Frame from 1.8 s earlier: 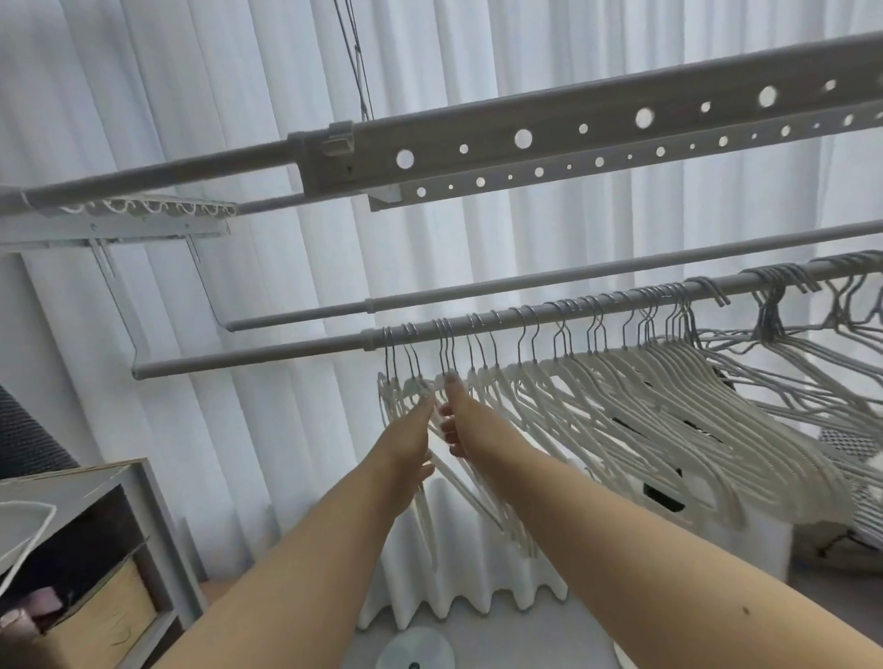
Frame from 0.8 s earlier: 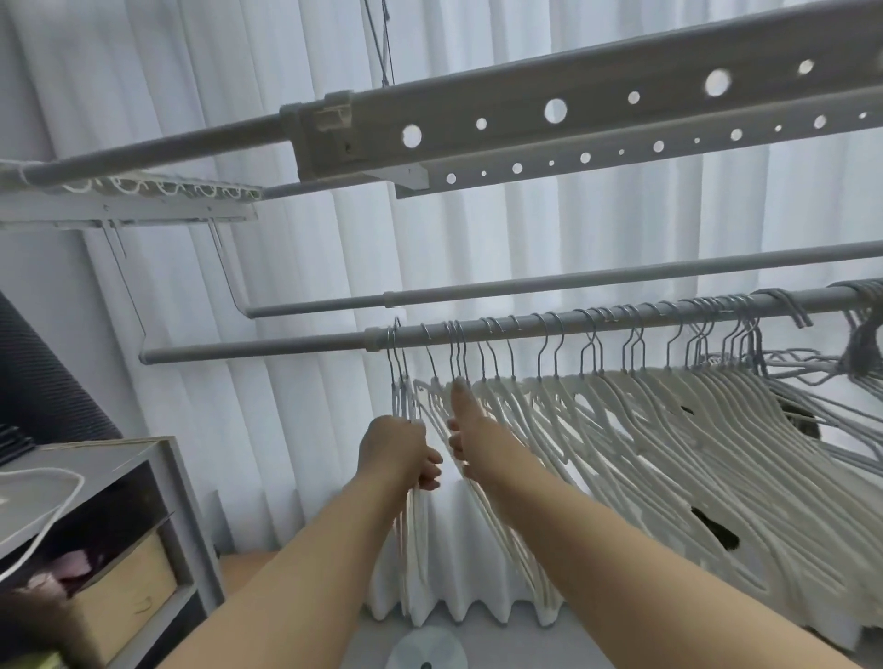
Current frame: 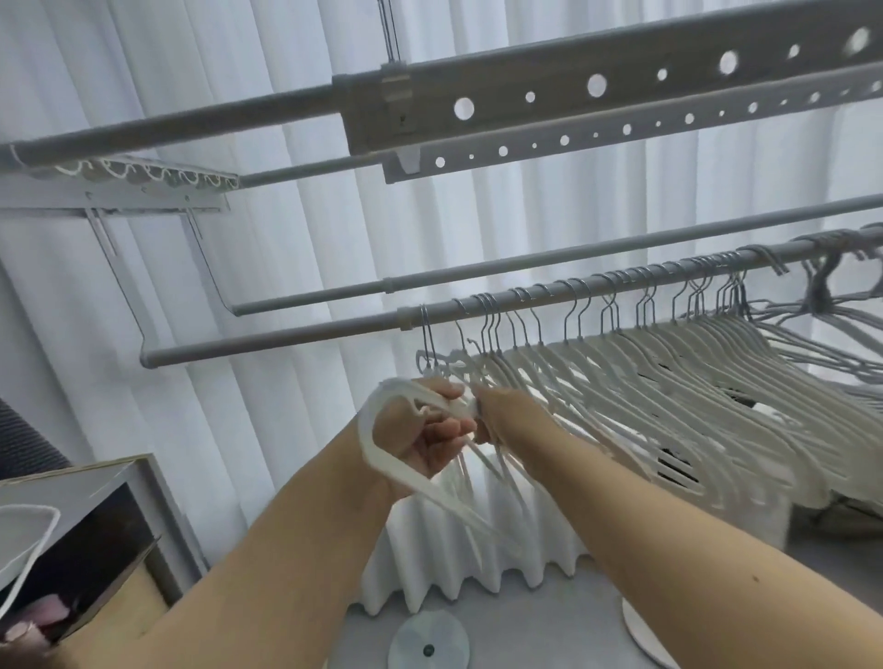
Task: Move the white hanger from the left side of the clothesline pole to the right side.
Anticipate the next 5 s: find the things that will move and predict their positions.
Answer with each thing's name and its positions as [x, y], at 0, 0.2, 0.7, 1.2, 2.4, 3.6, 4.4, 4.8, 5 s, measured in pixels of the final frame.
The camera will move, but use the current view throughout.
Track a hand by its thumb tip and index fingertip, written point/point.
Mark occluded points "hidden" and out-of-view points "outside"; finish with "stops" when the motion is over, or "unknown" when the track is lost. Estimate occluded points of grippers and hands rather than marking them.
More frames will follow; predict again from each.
white plastic hanger: [448, 448] [468, 441] [502, 442] [537, 455] [442, 449] [439, 442] hidden hidden hidden
white plastic hanger: hidden hidden hidden hidden [420, 450] [451, 428] [499, 443] [535, 439] [552, 440]
bunch of white hangers: [444, 435] [444, 434] [466, 427] [422, 463] [412, 464] [421, 456] [456, 449] [458, 435] [458, 436]
left hand: [457, 397]/[469, 409] [423, 390]/[436, 408] [494, 383]/[513, 405] [385, 415]/[433, 424] [416, 419]/[434, 430] [447, 399]/[456, 397] [440, 380]/[458, 391] [487, 400]/[504, 426] [476, 399]/[504, 415]
right hand: [477, 387]/[469, 419] [519, 393]/[510, 412] [554, 375]/[541, 402] [620, 366]/[608, 380] [435, 368]/[427, 366] [502, 344]/[486, 396] [537, 377]/[535, 406] [579, 378]/[572, 408] [593, 380]/[580, 405]

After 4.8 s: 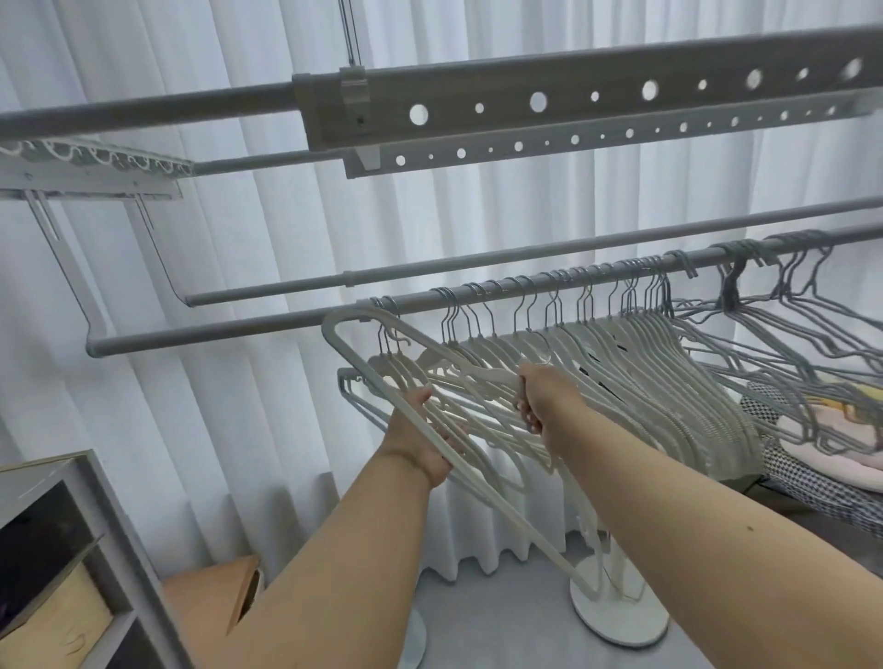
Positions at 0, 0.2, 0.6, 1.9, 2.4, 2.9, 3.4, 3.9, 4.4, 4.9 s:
white plastic hanger: [483, 421] [498, 422] [527, 456] [411, 436] [377, 419] [377, 419] [377, 419] hidden hidden hidden
white plastic hanger: hidden hidden hidden hidden [476, 436] [459, 424] [464, 404] [467, 397] [487, 419] [524, 408]
bunch of white hangers: [414, 421] [414, 422] [382, 444] [394, 444] [388, 449] [355, 432] [355, 432] [355, 432] [355, 432] [402, 413]
small bunch of white hangers: hidden hidden hidden [445, 443] [447, 435] [402, 421] [434, 386] [434, 386] [434, 386] [457, 414]
left hand: [441, 387]/[457, 412] [431, 386]/[457, 402] [389, 415]/[392, 429] [397, 419]/[408, 431] [374, 368]/[393, 389] [440, 369]/[450, 381] [460, 419]/[471, 426] [469, 386]/[480, 394] [513, 354]/[514, 388] [483, 408]/[429, 389]
right hand: [526, 367]/[518, 394] [538, 369]/[525, 391] [574, 375]/[562, 383] [395, 357]/[384, 356] [457, 357]/[451, 357] [458, 328]/[445, 357] [495, 324]/[470, 355] [499, 349]/[492, 376] [495, 353]/[486, 391] [569, 360]/[552, 374]

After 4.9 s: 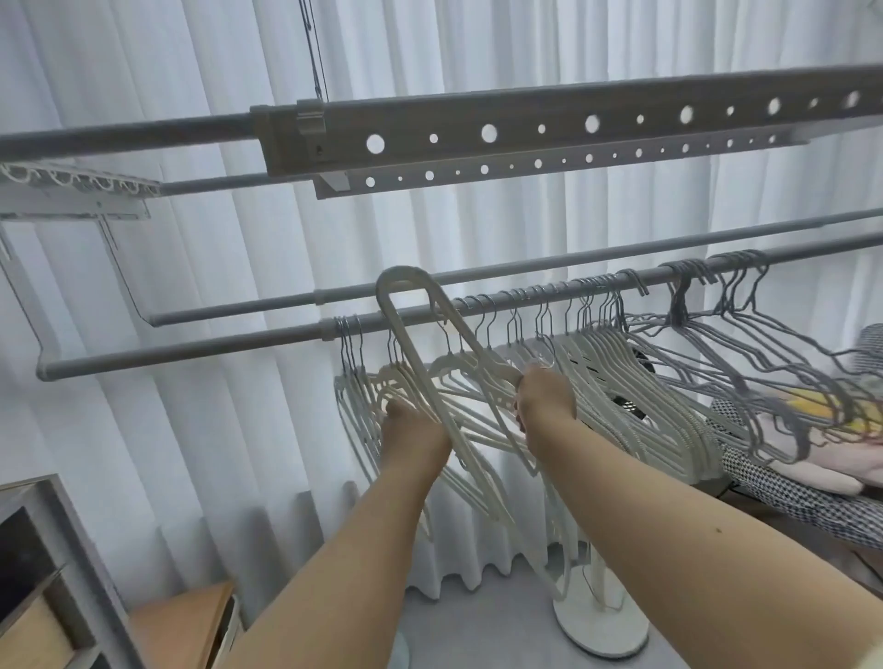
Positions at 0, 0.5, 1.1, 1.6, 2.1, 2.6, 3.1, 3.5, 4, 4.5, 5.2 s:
white plastic hanger: [490, 421] [517, 440] [472, 425] [418, 426] [399, 405] [399, 405] hidden hidden hidden hidden hidden
white plastic hanger: hidden hidden hidden [476, 403] [451, 410] [440, 400] [452, 434] [478, 413] [525, 443] [461, 423] [416, 429]
bunch of white hangers: [373, 428] [383, 433] [380, 428] [365, 429] [369, 425] [369, 425] [369, 425] [379, 441] [372, 431] [381, 440] [380, 447]
small bunch of white hangers: [421, 428] [405, 439] [396, 431] [378, 423] hidden hidden hidden hidden hidden hidden hidden
left hand: [451, 421]/[400, 404] [421, 435]/[427, 437] [414, 433]/[422, 437] [404, 406]/[401, 425] [452, 431]/[442, 420] [445, 411]/[456, 410] [419, 337]/[455, 378] [413, 410]/[347, 387] [370, 448]/[357, 381] [393, 435]/[361, 379] [399, 387]/[383, 377]
right hand: [533, 374]/[517, 387] [589, 369]/[571, 389] [473, 345]/[466, 349] [412, 375]/[395, 369] [476, 375]/[466, 367] [473, 349]/[460, 392] [460, 378]/[456, 417] [538, 376]/[522, 384] [596, 382]/[578, 396] [438, 357]/[434, 355] [451, 337]/[440, 356]

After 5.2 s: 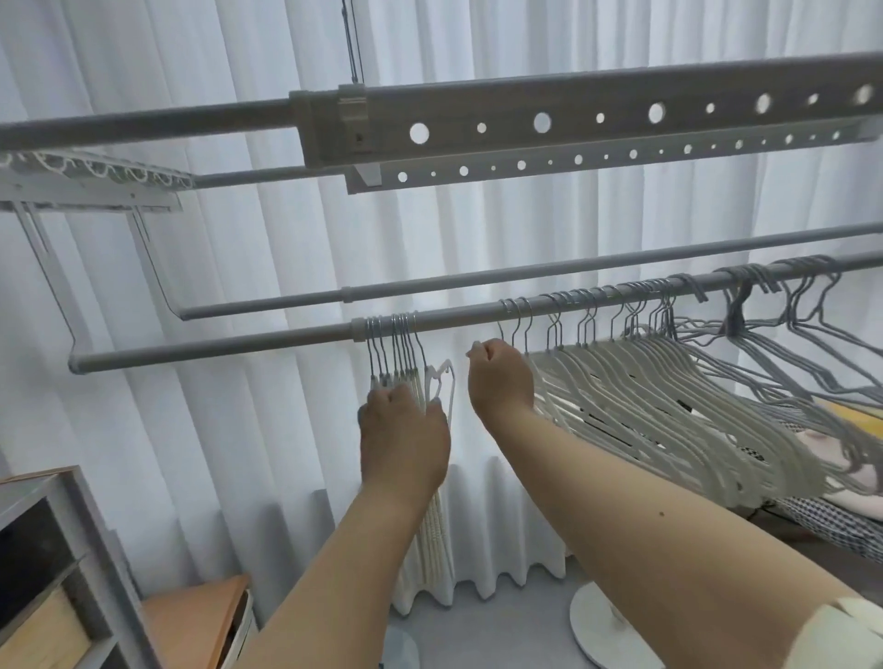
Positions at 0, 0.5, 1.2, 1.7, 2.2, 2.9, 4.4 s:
white plastic hanger: [531, 414] [531, 414] [490, 427] [497, 449] [518, 426] [521, 429] [447, 433]
bunch of white hangers: [408, 462] [409, 436] [409, 436] [409, 436] [420, 460] [407, 464] [407, 459]
left hand: [428, 396]/[410, 384] [500, 418]/[488, 401] [485, 400]/[492, 408] [499, 386]/[497, 390] [464, 449]/[412, 383] [424, 451]/[394, 388] [431, 412]/[404, 393]
right hand: [483, 343]/[471, 362] [529, 351]/[519, 359] [514, 346]/[490, 402] [509, 376]/[492, 404] [589, 380]/[571, 392] [605, 365]/[585, 375] [476, 366]/[464, 350]

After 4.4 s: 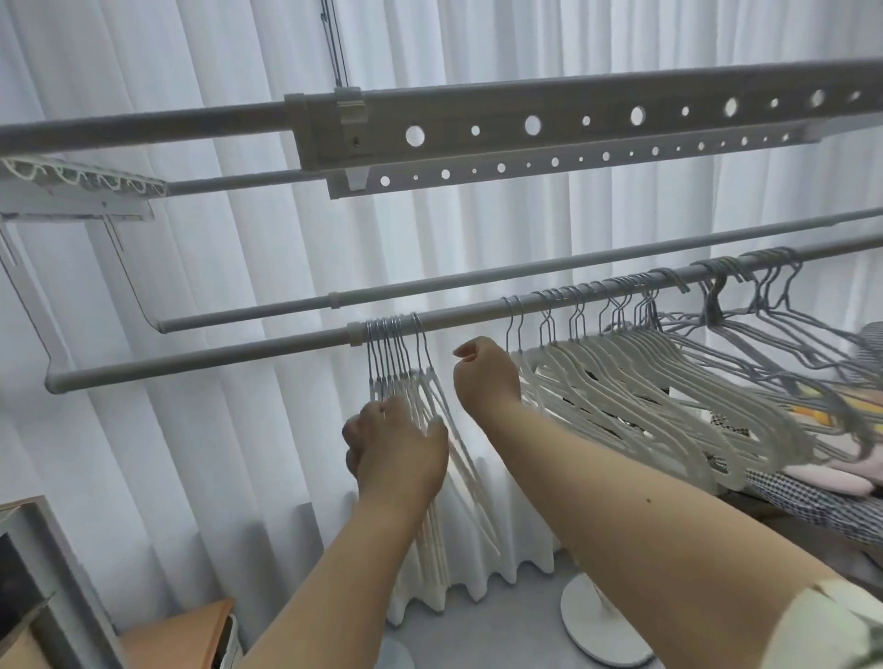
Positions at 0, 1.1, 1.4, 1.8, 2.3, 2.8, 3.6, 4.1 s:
white plastic hanger: hidden [567, 414] [562, 410] [544, 401] [559, 424] [567, 431] [635, 438] [553, 415]
few white hangers: [552, 414] [480, 415] [508, 400] [508, 400] [508, 400] [488, 414] [483, 418] [491, 411]
left hand: [430, 414]/[400, 396] [549, 412]/[553, 400] [588, 425]/[576, 431] [540, 380]/[555, 385] [577, 373]/[577, 402] [538, 393]/[512, 391] [476, 437]/[463, 389] [473, 436]/[482, 433]
right hand: [471, 366]/[457, 351] [587, 360]/[573, 353] [567, 350]/[558, 390] [568, 330]/[560, 382] [552, 362]/[543, 396] [607, 365]/[588, 387] [720, 365]/[697, 384] [526, 349]/[518, 346]

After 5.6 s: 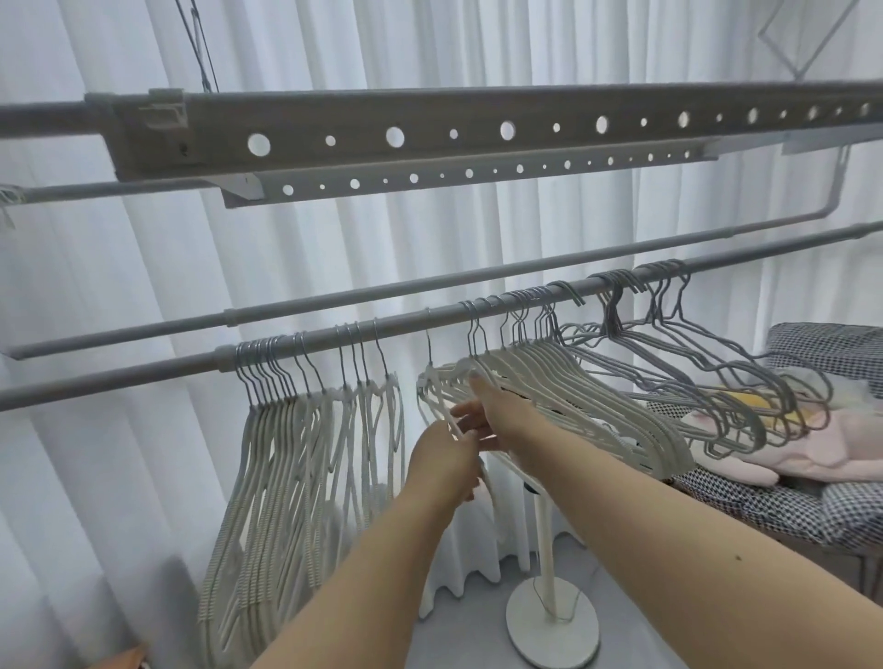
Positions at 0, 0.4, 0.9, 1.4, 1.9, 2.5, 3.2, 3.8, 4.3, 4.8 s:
white plastic hanger: [453, 421] [442, 426] [451, 456] [517, 447] [502, 451] [419, 449] [400, 442] hidden hidden hidden
white plastic hanger: hidden hidden hidden hidden hidden hidden hidden [486, 408] [495, 408] [468, 417]
few white hangers: [359, 448] [359, 448] [359, 448] [380, 460] [375, 451] [357, 448] stops
few white hangers: hidden hidden hidden hidden hidden [491, 401] [476, 411] [395, 441] stops
left hand: [470, 436]/[476, 438] [442, 404]/[449, 416] [446, 388]/[466, 398] [417, 452]/[399, 408] [393, 455]/[399, 451] [393, 439]/[389, 431] [414, 414]/[409, 401] [427, 418]/[435, 411] [509, 426]/[483, 423] [471, 404]/[482, 406]
right hand: [467, 371]/[449, 419] [488, 373]/[470, 418] [485, 383]/[477, 406] [597, 375]/[587, 397] [483, 352]/[479, 369] [407, 387]/[395, 375] [497, 404]/[504, 389] [471, 396]/[451, 377] [513, 355]/[504, 381] [512, 355]/[491, 396]

